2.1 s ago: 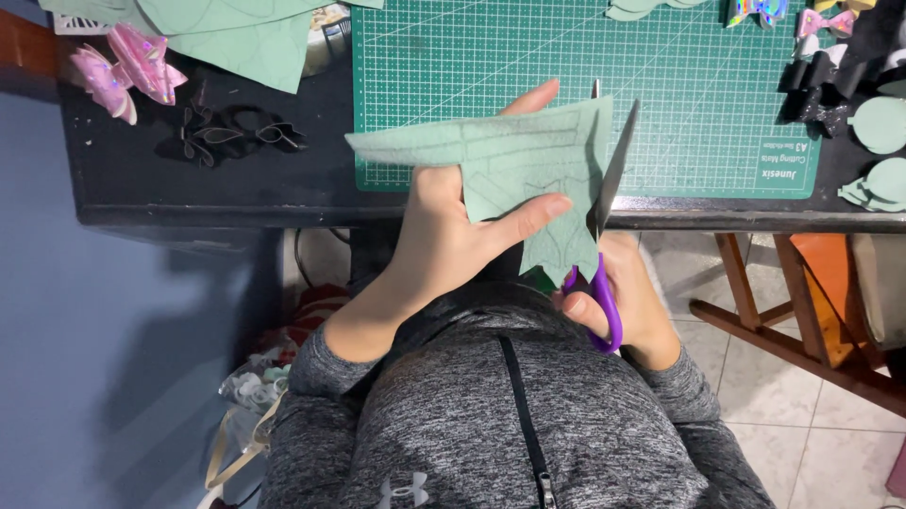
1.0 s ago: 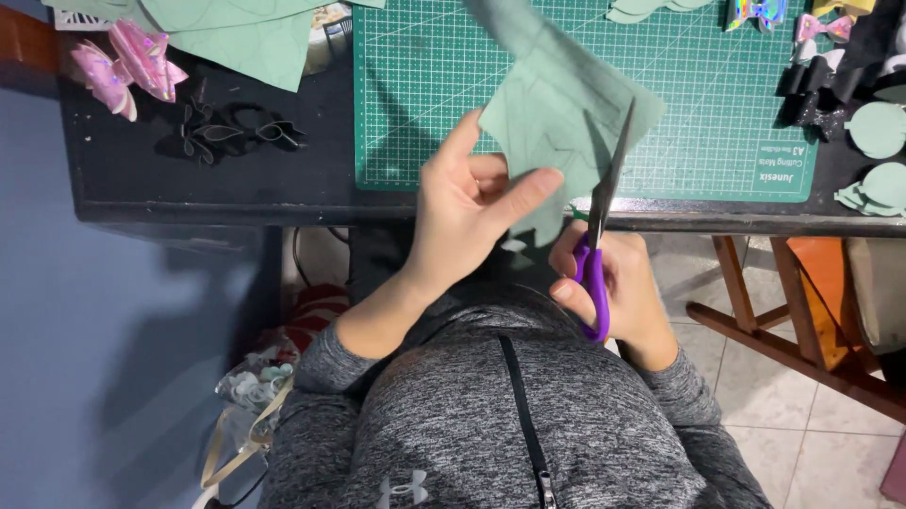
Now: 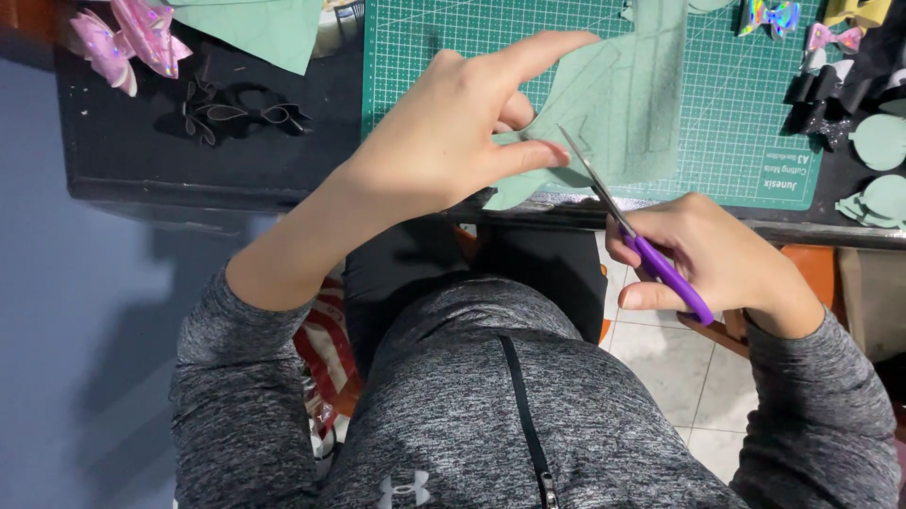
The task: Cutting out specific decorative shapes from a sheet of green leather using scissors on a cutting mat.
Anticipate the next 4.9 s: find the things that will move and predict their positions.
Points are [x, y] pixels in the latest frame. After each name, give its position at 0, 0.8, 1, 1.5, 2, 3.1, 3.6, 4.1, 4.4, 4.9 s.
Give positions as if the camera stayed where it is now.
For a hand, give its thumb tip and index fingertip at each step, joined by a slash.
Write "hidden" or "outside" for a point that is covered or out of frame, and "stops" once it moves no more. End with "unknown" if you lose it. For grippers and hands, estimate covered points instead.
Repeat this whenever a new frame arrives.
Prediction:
purple-handled scissors: [627, 232] [632, 230] [632, 228] [630, 229] [601, 229] [596, 222] [602, 201] [596, 196] [581, 205] [589, 222]
green leather sheet with traced shapes: [609, 116] [620, 113] [621, 113] [615, 114] [607, 126] [602, 123] [626, 105] [617, 103] [596, 115] [597, 137]
left hand: [563, 158]/[593, 34] [569, 161]/[607, 33] [575, 165]/[618, 34] [576, 163]/[616, 39] [577, 185]/[581, 48] [566, 181]/[564, 52] [520, 214]/[520, 209] [577, 222]/[576, 160] [570, 179]/[572, 166] [553, 173]/[558, 157]
right hand: [618, 313]/[651, 265] [618, 311]/[658, 267] [622, 308]/[652, 263] [614, 308]/[648, 267] [579, 314]/[575, 283] [562, 292]/[569, 278] [562, 254]/[570, 250] [553, 252]/[552, 224] [539, 263]/[543, 246] [561, 298]/[574, 268]

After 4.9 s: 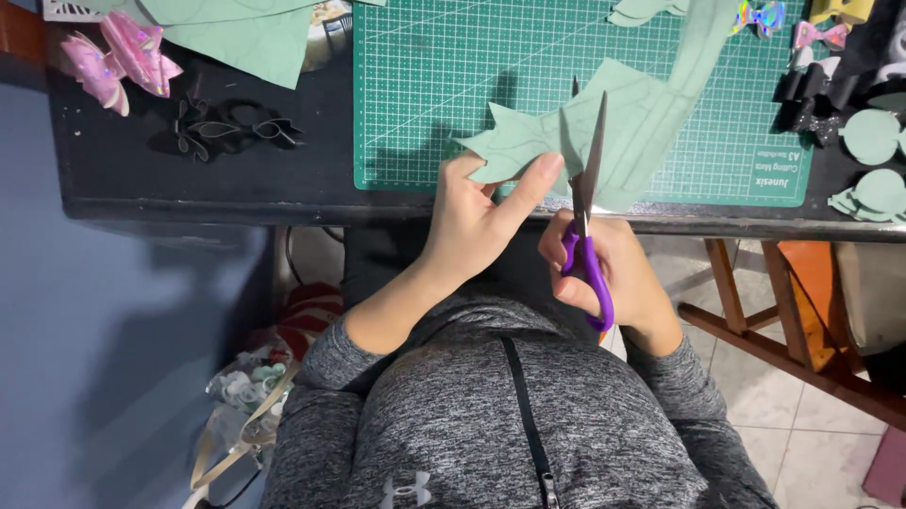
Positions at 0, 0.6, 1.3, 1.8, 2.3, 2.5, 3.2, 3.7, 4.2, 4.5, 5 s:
green leather sheet with traced shapes: [592, 134] [594, 140] [596, 150] [597, 149] [598, 155] [606, 154] [603, 163] [603, 164] [610, 158] [580, 142] [578, 148]
left hand: [548, 171]/[554, 155] [557, 178]/[558, 175] [563, 185]/[565, 172] [564, 186]/[565, 173] [568, 158]/[562, 143] [580, 165]/[580, 154] [575, 180]/[578, 171] [576, 176]/[578, 169] [584, 197]/[585, 174] [529, 118]/[539, 104] [510, 76]/[562, 92]
right hand: [557, 295]/[570, 266] [552, 298]/[573, 271] [553, 296]/[576, 270] [549, 292]/[578, 273] [548, 292]/[580, 276] [552, 293]/[572, 274] [551, 292]/[550, 270] [550, 284]/[551, 269] [556, 274]/[557, 264] [545, 284]/[549, 272] [547, 294]/[554, 281]

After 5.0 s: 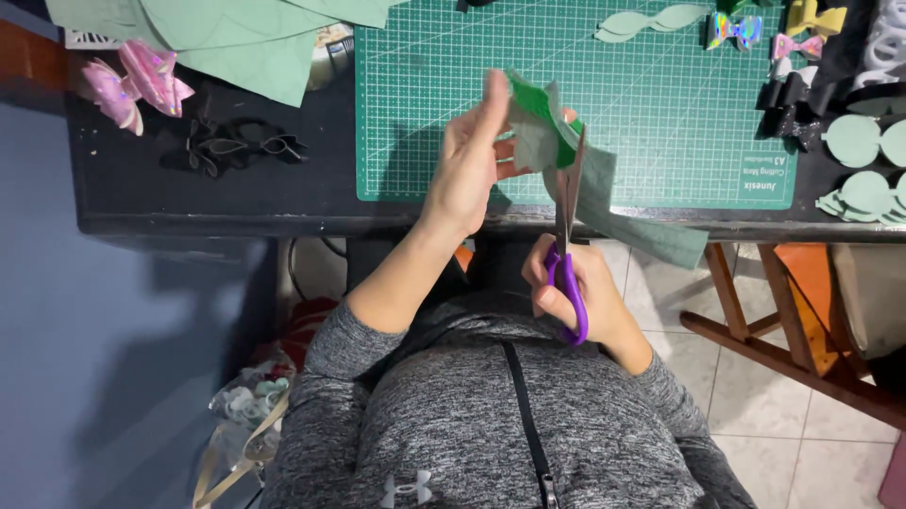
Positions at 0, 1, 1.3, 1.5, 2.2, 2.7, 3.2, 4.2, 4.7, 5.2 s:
purple-handled scissors: [563, 238] [569, 235] [570, 233] [571, 237] [581, 238] [582, 240] [583, 247] [589, 250] stops
green leather sheet with traced shapes: [563, 158] [564, 158] [562, 160] [564, 163] [577, 168] [578, 168] [578, 169] [569, 175] stops
left hand: [496, 93]/[547, 106] [528, 149]/[541, 121] [551, 178]/[542, 128] [554, 182]/[542, 120] [564, 189]/[556, 94] [566, 192]/[555, 91] [565, 197]/[551, 89] [562, 209]/[567, 89] [568, 206]/[585, 98] [566, 206]/[591, 97]
right hand: [539, 300]/[547, 287] [548, 293]/[548, 286] [546, 292]/[548, 284] [552, 300]/[549, 284] [569, 313]/[554, 282] [569, 312]/[554, 285] [567, 313]/[563, 296] [577, 325]/[591, 305] [582, 323]/[589, 293] [581, 324]/[607, 294]

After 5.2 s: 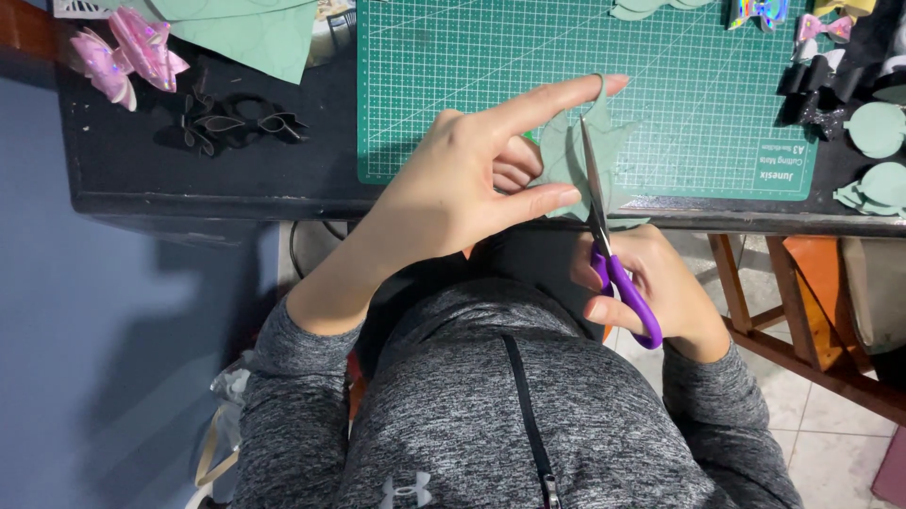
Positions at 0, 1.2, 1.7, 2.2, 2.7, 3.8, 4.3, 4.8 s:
purple-handled scissors: [602, 238] [589, 241] [582, 234] stops
green leather sheet with traced shapes: [578, 164] [564, 172] [566, 177] [565, 177] [554, 175] [567, 183] stops
left hand: [576, 195]/[609, 77] [567, 187]/[598, 80] [573, 192]/[597, 77] [570, 192]/[581, 79] [576, 173]/[582, 73] [576, 189]/[566, 94] [577, 195]/[567, 83] [576, 192]/[562, 79]
right hand: [587, 318]/[613, 286] [564, 313]/[580, 288] [549, 306]/[560, 282] [541, 299]/[563, 283] [533, 296]/[561, 281] [555, 303]/[550, 274] [550, 308]/[559, 285] [553, 298]/[553, 278]

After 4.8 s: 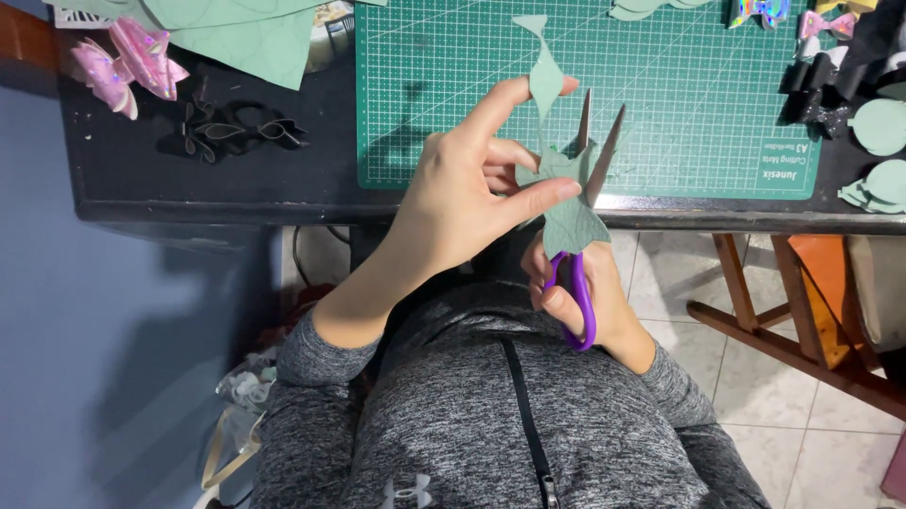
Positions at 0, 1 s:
left hand: [572, 192]/[556, 79] [568, 185]/[558, 60]

